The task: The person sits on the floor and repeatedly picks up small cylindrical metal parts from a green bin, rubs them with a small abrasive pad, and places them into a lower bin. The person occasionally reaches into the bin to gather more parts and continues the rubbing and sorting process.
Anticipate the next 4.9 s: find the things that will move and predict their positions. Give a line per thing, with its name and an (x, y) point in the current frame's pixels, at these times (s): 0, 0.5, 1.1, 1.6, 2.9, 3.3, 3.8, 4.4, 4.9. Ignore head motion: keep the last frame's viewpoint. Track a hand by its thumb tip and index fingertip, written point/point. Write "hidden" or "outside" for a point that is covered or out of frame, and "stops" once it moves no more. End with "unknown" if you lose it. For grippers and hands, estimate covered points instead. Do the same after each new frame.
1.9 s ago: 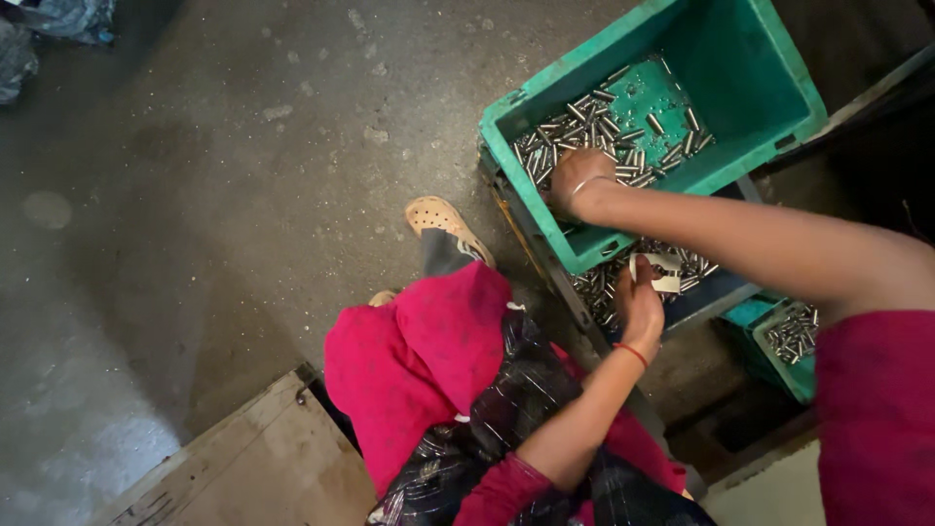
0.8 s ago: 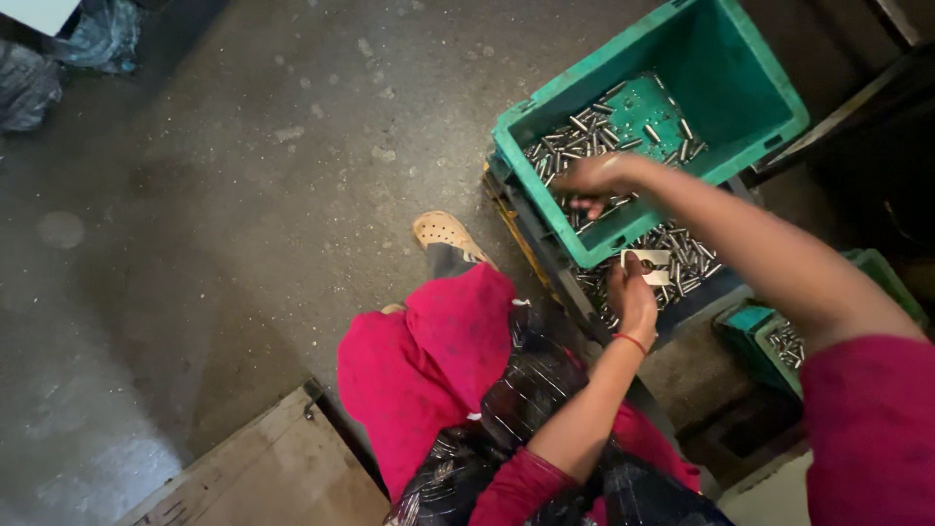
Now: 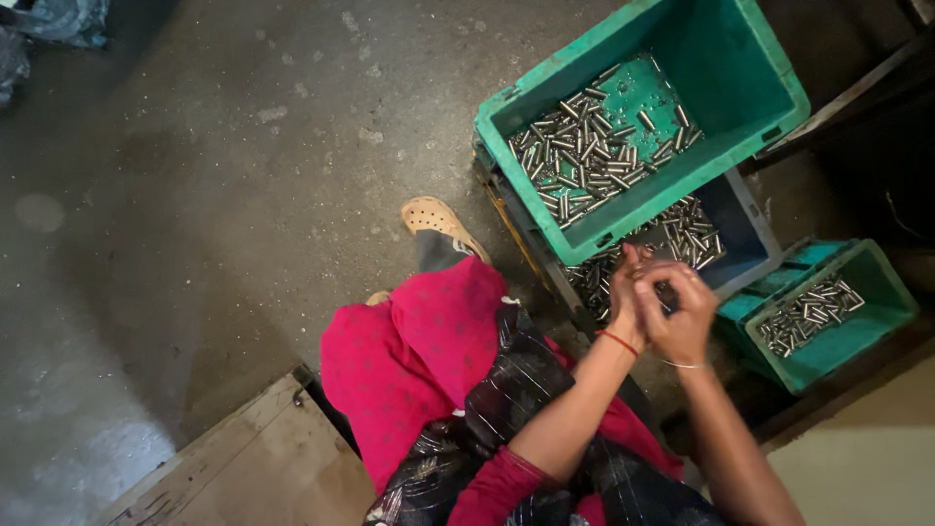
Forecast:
flat slotted metal gauge plate: (643, 251) (654, 260) (669, 266) (672, 267) (670, 263) (652, 263) (657, 292) (650, 305) (666, 329)
handful of small steel pins: hidden hidden (595, 167) (596, 178) (581, 192) (696, 233) (652, 353) (628, 331) (639, 345)
left hand: (632, 247)/(646, 250) (630, 251)/(645, 263) (646, 250)/(664, 271) (649, 250)/(666, 264) (643, 251)/(663, 256) (624, 255)/(652, 256) (628, 291)/(663, 306) (624, 296)/(640, 316) (646, 308)/(656, 332)
right hand: (642, 280)/(648, 281) (606, 204)/(641, 152) (584, 185)/(619, 138) (589, 197)/(591, 185) (555, 188)/(565, 218) (727, 194)/(698, 211) (639, 389)/(655, 381) (741, 342)/(729, 333) (695, 357)/(696, 347)

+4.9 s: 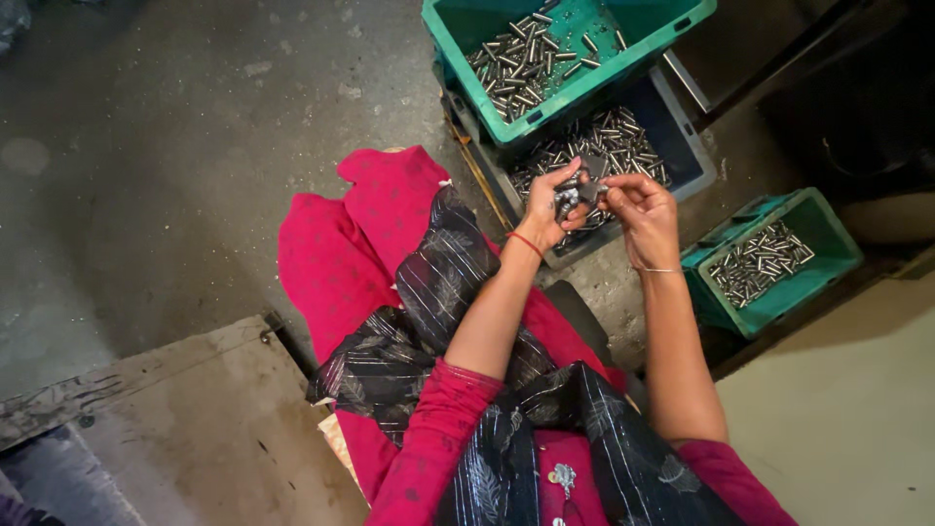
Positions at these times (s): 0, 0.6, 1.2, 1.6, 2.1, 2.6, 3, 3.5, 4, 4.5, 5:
flat slotted metal gauge plate: (589, 177) (593, 183) (595, 184) (601, 186) (606, 185) (576, 165) (578, 172) (592, 174) (567, 154) (574, 165) (584, 178)
left hand: (571, 158)/(580, 180) (577, 162)/(581, 185) (581, 165)/(584, 188) (586, 170)/(590, 190) (590, 167)/(591, 191) (557, 153)/(564, 164) (559, 153)/(569, 174) (576, 153)/(579, 178) (548, 149)/(564, 163) (554, 154)/(564, 170) (566, 157)/(571, 178)
right hand: (611, 191)/(612, 181) (609, 194)/(616, 184) (608, 194)/(606, 209) (610, 193)/(615, 200) (624, 205)/(620, 214) (557, 210)/(567, 195) (616, 179)/(610, 167) (604, 188)/(599, 180) (572, 206)/(585, 198) (612, 192)/(612, 179) (598, 187)/(594, 181)

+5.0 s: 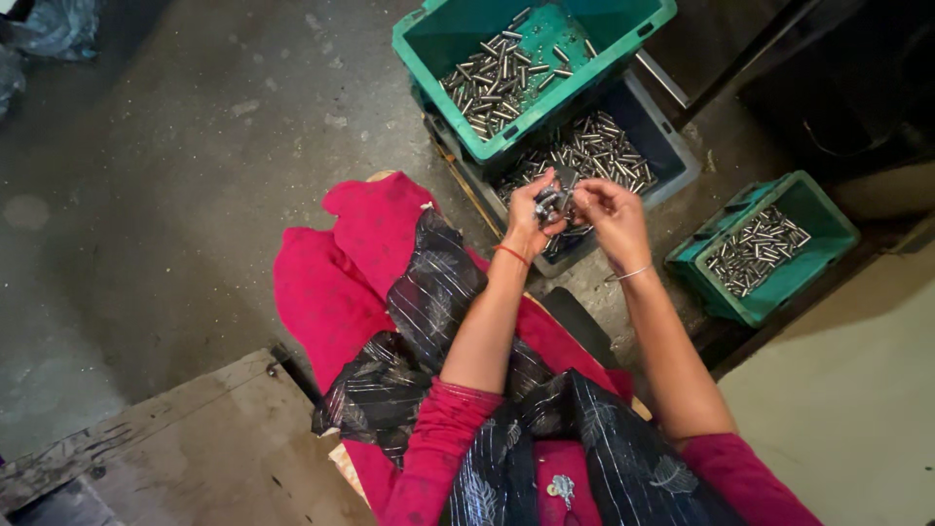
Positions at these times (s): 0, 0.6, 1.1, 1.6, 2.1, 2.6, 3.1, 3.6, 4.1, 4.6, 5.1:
right hand: (579, 196)/(575, 189) (590, 203)/(583, 192) (565, 213)/(569, 204) (582, 196)/(580, 184) (548, 220)/(546, 200) (590, 200)/(588, 190) (586, 206)/(580, 207) (596, 207)/(590, 229) (557, 215)/(562, 186) (596, 202)/(586, 186) (585, 207)/(579, 200)

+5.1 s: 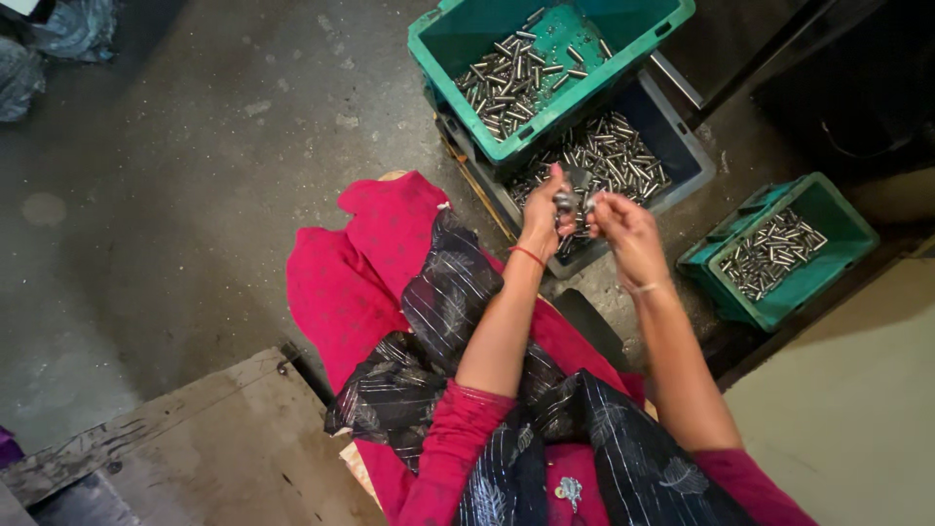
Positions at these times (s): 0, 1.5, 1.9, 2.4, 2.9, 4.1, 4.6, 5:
flat slotted metal gauge plate: (576, 183) (585, 190) (576, 189) (574, 183) (579, 190) (557, 191) (575, 191) (554, 186)
small steel pin: hidden hidden hidden (617, 202) (589, 200) hidden hidden hidden
left hand: (552, 165)/(563, 190) (571, 170)/(575, 194) (558, 172)/(566, 189) (547, 161)/(561, 189) (563, 166)/(571, 193) (536, 166)/(551, 175) (562, 165)/(571, 185) (532, 160)/(546, 179)
right hand: (594, 208)/(587, 201) (594, 206)/(606, 192) (570, 221)/(584, 193) (625, 197)/(620, 184) (601, 209)/(601, 197) (589, 221)/(574, 198) (591, 200)/(589, 193) (595, 215)/(598, 204)

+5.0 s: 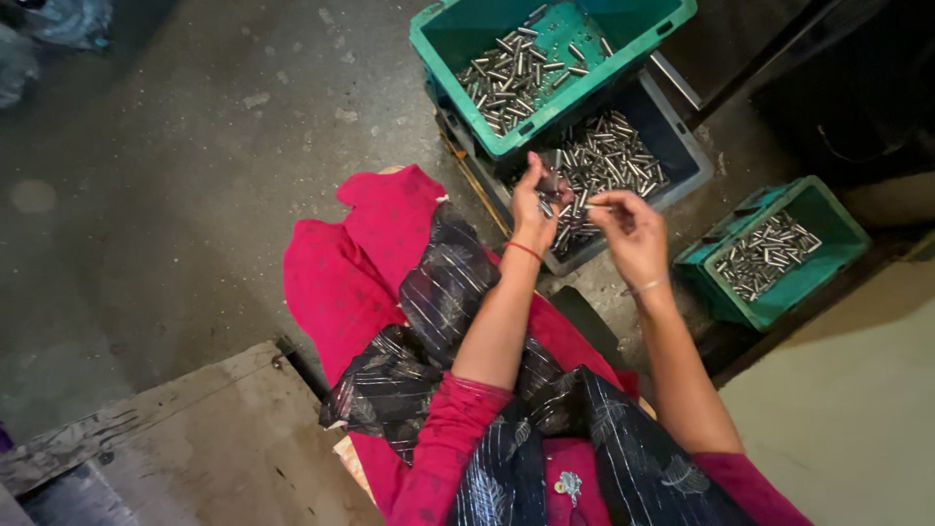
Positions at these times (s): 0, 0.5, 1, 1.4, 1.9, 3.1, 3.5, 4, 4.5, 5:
flat slotted metal gauge plate: (551, 183) (557, 180) (565, 185) (559, 178) (564, 178) (569, 188) (576, 192) (563, 180) (555, 179) (565, 187)
left hand: (529, 156)/(544, 175) (541, 162)/(579, 173) (552, 163)/(562, 178) (540, 160)/(549, 178) (545, 163)/(556, 176) (560, 163)/(571, 178) (567, 165)/(574, 179) (539, 155)/(591, 162) (538, 159)/(579, 164) (554, 164)/(574, 166)
right hand: (593, 212)/(596, 200) (575, 209)/(590, 192) (587, 198)/(582, 189) (594, 201)/(587, 194) (562, 214)/(571, 200) (585, 190)/(585, 194) (594, 198)/(587, 215) (574, 200)/(589, 186) (573, 206)/(588, 194) (581, 197)/(584, 187)

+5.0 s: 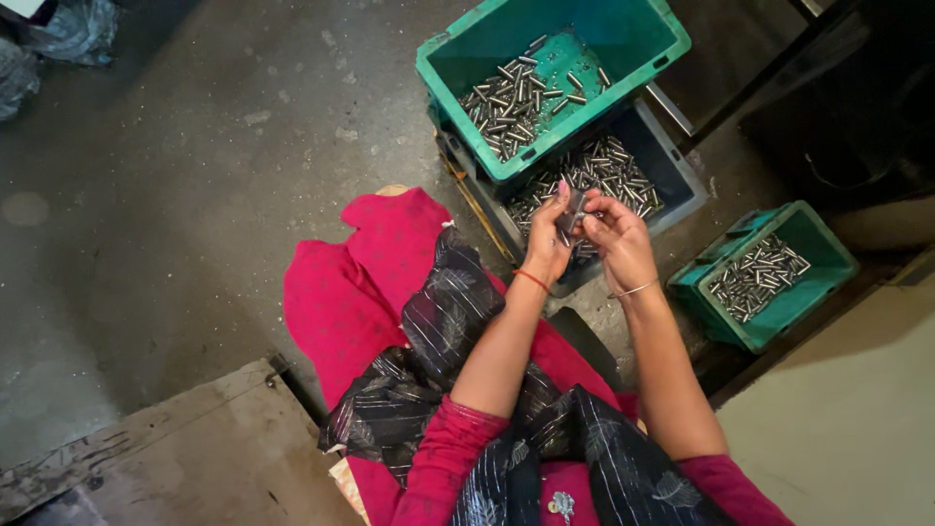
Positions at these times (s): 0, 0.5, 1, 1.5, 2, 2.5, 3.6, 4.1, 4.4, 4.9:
flat slotted metal gauge plate: (571, 210) (573, 211) (578, 218) (567, 203) (570, 211) (557, 191) (563, 187) (584, 204) (577, 198) (584, 204)
handful of small steel pins: (564, 235) (562, 234) (563, 239) (570, 229) (567, 234) (566, 216) hidden hidden hidden hidden
left hand: (561, 187)/(581, 190) (564, 185)/(578, 195) (575, 193)/(581, 206) (550, 184)/(570, 203) (559, 184)/(585, 192) (541, 172)/(567, 192) (547, 171)/(575, 172) (574, 176)/(616, 184) (562, 175)/(592, 179) (573, 180)/(595, 187)
right hand: (588, 221)/(591, 211) (592, 218)/(593, 210) (589, 218)/(589, 223) (584, 224)/(601, 211) (587, 219)/(584, 209) (618, 222)/(638, 209) (617, 216)/(619, 204) (595, 215)/(605, 203) (609, 210)/(606, 192) (600, 209)/(594, 199)

